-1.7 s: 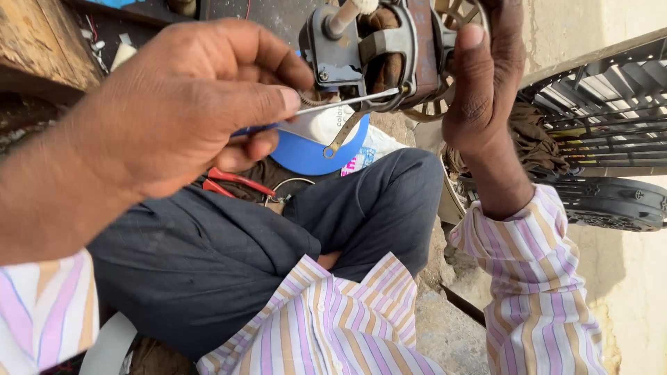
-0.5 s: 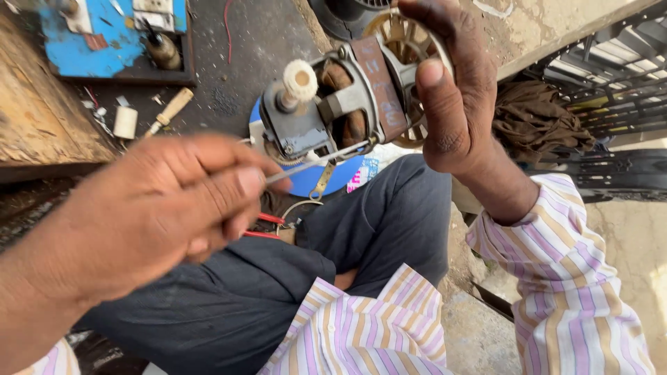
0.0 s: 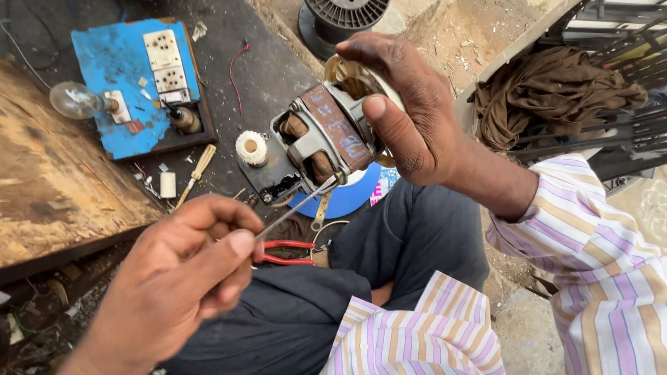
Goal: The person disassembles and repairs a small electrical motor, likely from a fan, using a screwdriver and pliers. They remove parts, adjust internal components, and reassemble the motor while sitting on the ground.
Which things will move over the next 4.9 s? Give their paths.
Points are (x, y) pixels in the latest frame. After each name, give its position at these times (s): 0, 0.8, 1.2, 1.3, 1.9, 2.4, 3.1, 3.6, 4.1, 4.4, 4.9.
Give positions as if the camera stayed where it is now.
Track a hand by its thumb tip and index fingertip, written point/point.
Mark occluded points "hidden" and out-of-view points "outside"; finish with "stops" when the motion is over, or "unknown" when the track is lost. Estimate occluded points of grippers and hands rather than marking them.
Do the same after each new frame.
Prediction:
table fan motor assembly: (323, 135) (322, 135) (314, 138) (314, 129) (314, 129) (310, 125) (305, 135) (304, 129) (302, 125) (302, 123) (297, 114)
blue-handled screwdriver: (267, 229) (284, 209) (257, 225) (272, 209) (267, 208) (249, 215) (276, 205) (245, 207) (225, 225) (236, 213) (220, 202)
left hand: (256, 261)/(263, 220) (246, 252)/(259, 216) (249, 241)/(262, 206) (243, 251)/(252, 213) (244, 239)/(251, 207) (253, 219)/(255, 202) (240, 259)/(233, 232) (214, 210)/(236, 194) (242, 232)/(258, 194) (237, 210)/(262, 186) (213, 207)/(226, 200)
right hand: (383, 109)/(360, 54) (379, 101)/(348, 48) (369, 104)/(348, 50) (372, 102)/(351, 50) (374, 101)/(345, 39) (367, 99)/(341, 39) (357, 98)/(329, 43) (353, 99)/(328, 43) (352, 93)/(329, 37) (354, 97)/(330, 39) (355, 97)/(336, 37)

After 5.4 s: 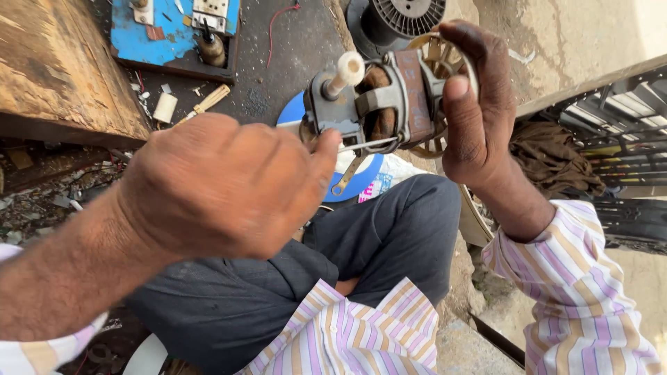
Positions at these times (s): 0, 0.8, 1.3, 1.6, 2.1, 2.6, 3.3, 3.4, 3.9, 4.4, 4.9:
table fan motor assembly: (394, 99) (389, 79) (391, 90) (390, 87) (395, 96) (393, 82) (390, 89) (393, 90) (400, 82) (394, 85) (396, 78)
blue-handled screwdriver: (340, 149) (300, 135) (343, 144) (313, 147) (314, 157) (345, 136) (346, 139) (314, 152) (357, 138) (320, 140) (314, 134)
left hand: (316, 173)/(328, 154) (299, 140)/(302, 140) (313, 172)/(316, 148) (293, 143)/(310, 143) (321, 139)/(318, 115) (310, 158)/(319, 140) (301, 159)/(313, 132) (296, 143)/(305, 129) (311, 162)/(320, 138) (316, 149)/(324, 146) (294, 133)/(296, 125)
right hand: (462, 80)/(453, 25) (458, 79)/(456, 13) (466, 76)/(450, 16) (479, 82)/(456, 4) (486, 85)/(453, 14) (482, 73)/(467, 1) (470, 71)/(452, 14) (470, 72)/(449, 17) (477, 74)/(459, 9) (472, 79)/(464, 13) (474, 73)/(469, 3)

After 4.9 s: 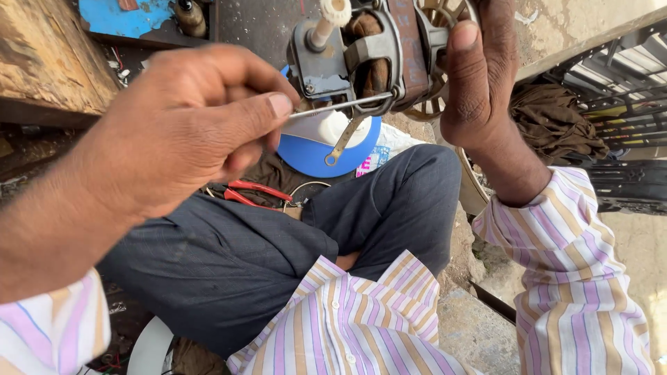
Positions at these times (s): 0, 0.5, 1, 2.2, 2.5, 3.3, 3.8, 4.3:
table fan motor assembly: (384, 52) (383, 63) (383, 58) (384, 50) (380, 52) (372, 57) (391, 112) (422, 214)
blue-handled screwdriver: (298, 115) (302, 123) (310, 125) (333, 110) (298, 114) (316, 119) (295, 180) (281, 221)
left hand: (276, 114)/(279, 106) (298, 121)/(301, 85) (307, 144)/(321, 123) (298, 133)/(305, 112) (315, 115)/(321, 105) (295, 120)/(317, 95) (189, 162)/(185, 131) (274, 241)/(261, 222)
right hand: (466, 43)/outside (460, 44)/outside (460, 43)/outside (462, 30)/outside (456, 34)/outside (443, 32)/outside (448, 104)/(449, 20) (471, 242)/(499, 168)

